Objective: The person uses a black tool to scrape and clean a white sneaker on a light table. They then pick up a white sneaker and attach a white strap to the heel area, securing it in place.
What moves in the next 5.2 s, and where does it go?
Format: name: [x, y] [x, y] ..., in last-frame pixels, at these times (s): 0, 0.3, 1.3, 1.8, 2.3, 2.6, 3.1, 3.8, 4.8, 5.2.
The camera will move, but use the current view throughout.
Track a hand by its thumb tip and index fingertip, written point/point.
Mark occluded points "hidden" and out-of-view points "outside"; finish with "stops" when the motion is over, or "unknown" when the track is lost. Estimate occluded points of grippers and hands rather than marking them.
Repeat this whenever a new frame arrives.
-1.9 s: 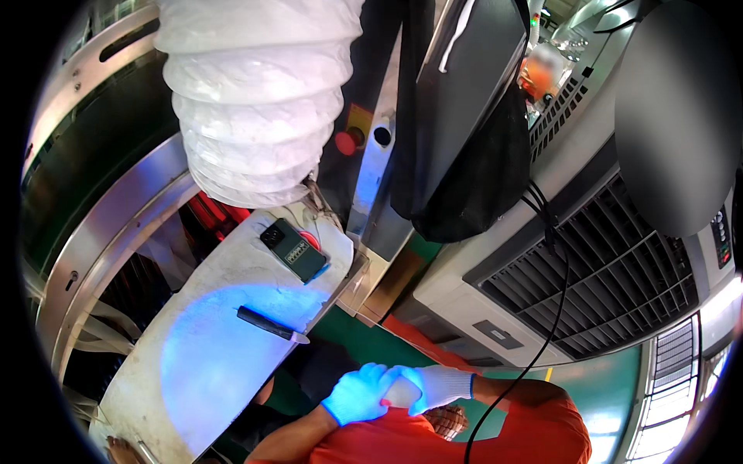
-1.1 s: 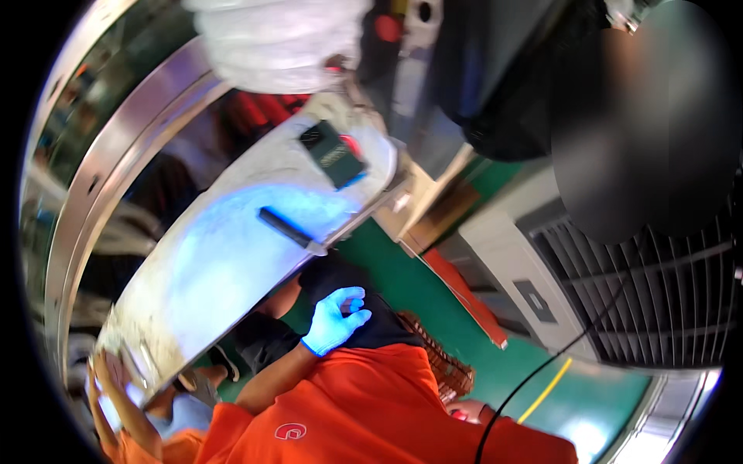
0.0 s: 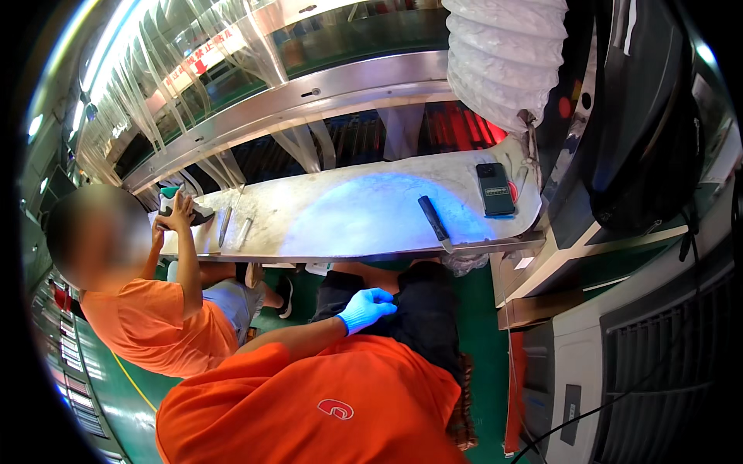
black-handled scraper knife: [435, 223] [435, 223] [435, 223] [441, 222] [423, 172] [422, 176] [435, 168] [431, 169] stops
left hand: [393, 309]/[390, 302] [382, 310]/[379, 300] [379, 250]/[376, 232] [354, 193]/[351, 187] [354, 194]/[352, 190] [354, 194]/[350, 188] [353, 190]/[350, 188] stops
right hand: [459, 359]/[466, 358] [460, 359]/[465, 359] [501, 437]/[505, 438] [450, 235]/[465, 217] [426, 182]/[432, 165] [419, 185]/[430, 173] [424, 178]/[433, 180] stops

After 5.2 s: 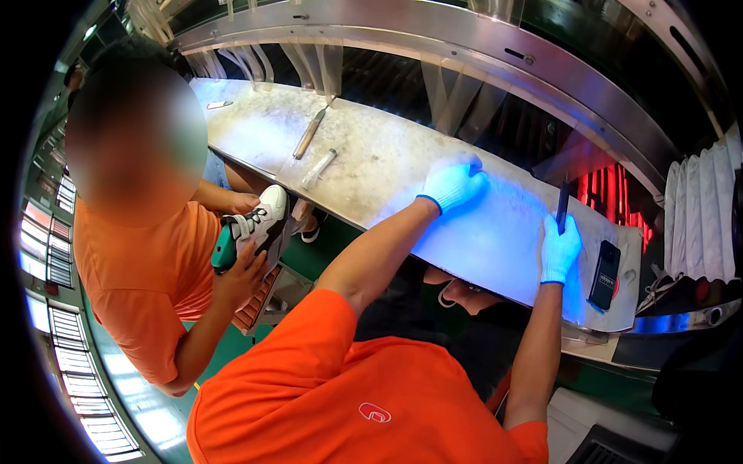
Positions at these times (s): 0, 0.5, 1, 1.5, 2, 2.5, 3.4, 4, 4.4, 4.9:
black-handled scraper knife: [562, 211] [578, 221] [568, 214] [581, 224] stops
right hand: [549, 216]/[555, 218] [560, 215]/[562, 219] [552, 213]/[555, 215] [561, 214]/[559, 217] stops

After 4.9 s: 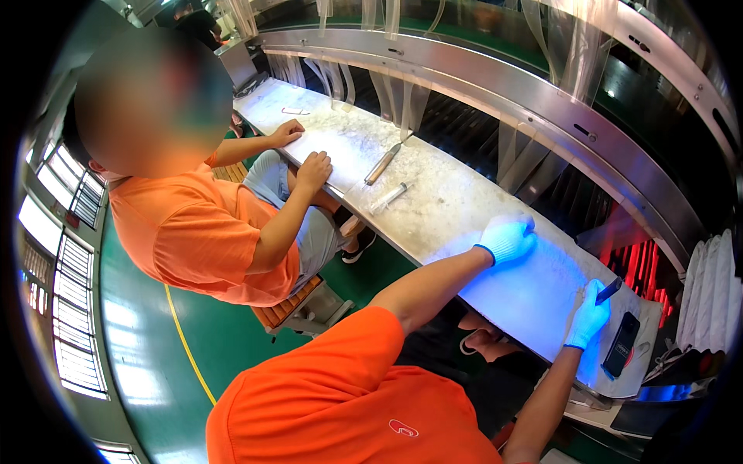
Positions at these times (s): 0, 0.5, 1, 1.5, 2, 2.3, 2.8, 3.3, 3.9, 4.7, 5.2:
black-handled scraper knife: [607, 292] [606, 292] [608, 291] [610, 295] [608, 309] [607, 308] [597, 302] [595, 300] [592, 298] [581, 292] [587, 290]
left hand: [531, 235]/[528, 228] [531, 235]/[528, 229] [532, 236]/[528, 230] [533, 235]/[528, 229] [533, 236]/[530, 228] [530, 239]/[526, 232] [526, 238]/[522, 229] [530, 238]/[526, 227] [528, 238]/[522, 226] [518, 233]/[512, 220] [518, 229]/[515, 220]
right hand: [593, 283]/[590, 285] [594, 283]/[590, 285] [593, 283]/[591, 284] [597, 286]/[594, 285] [599, 286]/[597, 284] [602, 292]/[599, 289] [588, 283]/[585, 282] [585, 284]/[588, 282] [583, 283]/[585, 282] [577, 275]/[574, 280] [582, 276]/[579, 277]

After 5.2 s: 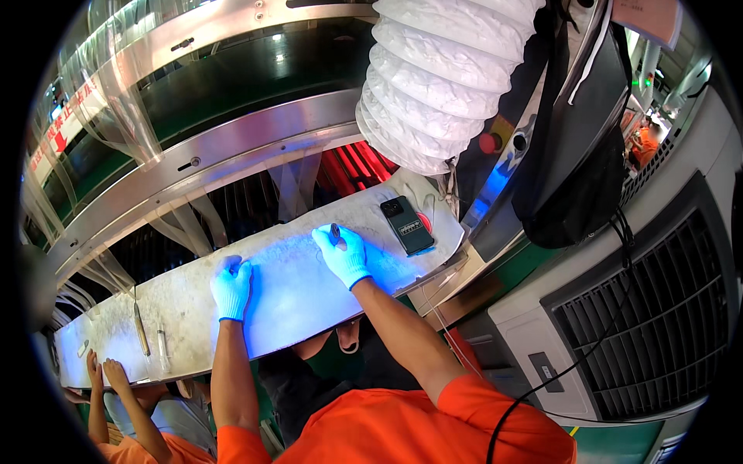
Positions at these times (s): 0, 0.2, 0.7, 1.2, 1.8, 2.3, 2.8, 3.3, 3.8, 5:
black-handled scraper knife: [336, 234] [335, 233] [333, 234] [378, 221] [407, 218] [318, 248] [300, 259] [292, 257] [273, 274] [247, 259]
left hand: [245, 265]/[239, 261] [246, 265]/[239, 260] [246, 264]/[239, 260] [248, 263]/[241, 258] [249, 262]/[242, 258] [281, 266]/[272, 249] [290, 258]/[291, 250] [256, 245]/[265, 245] [241, 241]/[255, 246] [261, 256]/[258, 250]
right hand: [318, 233]/[320, 235] [319, 233]/[322, 236] [316, 232]/[321, 238] [354, 225]/[359, 221] [379, 221]/[385, 218] [323, 254]/[327, 244] [315, 266]/[317, 250] [316, 265]/[317, 244] [317, 258]/[317, 246] [319, 256]/[319, 245]

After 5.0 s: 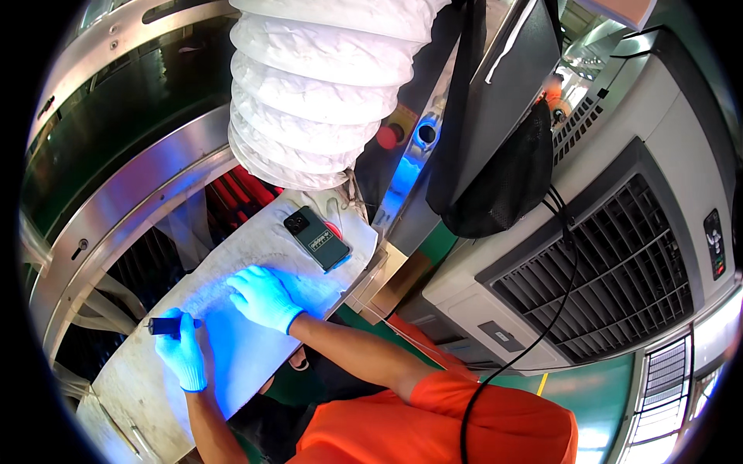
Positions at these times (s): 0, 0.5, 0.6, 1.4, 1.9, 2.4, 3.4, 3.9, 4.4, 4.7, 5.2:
black-handled scraper knife: [169, 326] [159, 323] [154, 314] [152, 332] [150, 327] [145, 331] [145, 337] [147, 319] [156, 317] [185, 319] [180, 317]
left hand: [181, 318]/[176, 312] [176, 311]/[176, 312] [172, 308]/[174, 310] [166, 328]/[172, 331] [168, 325]/[171, 328] [168, 326]/[172, 332] [160, 330]/[166, 330] [169, 326]/[169, 330] [171, 329]/[167, 329] [186, 333]/[180, 325] [185, 333]/[180, 326]
right hand: [236, 296]/[233, 284] [238, 291]/[235, 281] [240, 290]/[237, 277] [255, 266]/[251, 251] [251, 262]/[249, 249] [251, 265]/[249, 251] [254, 263]/[252, 250] [256, 262]/[253, 249] stops

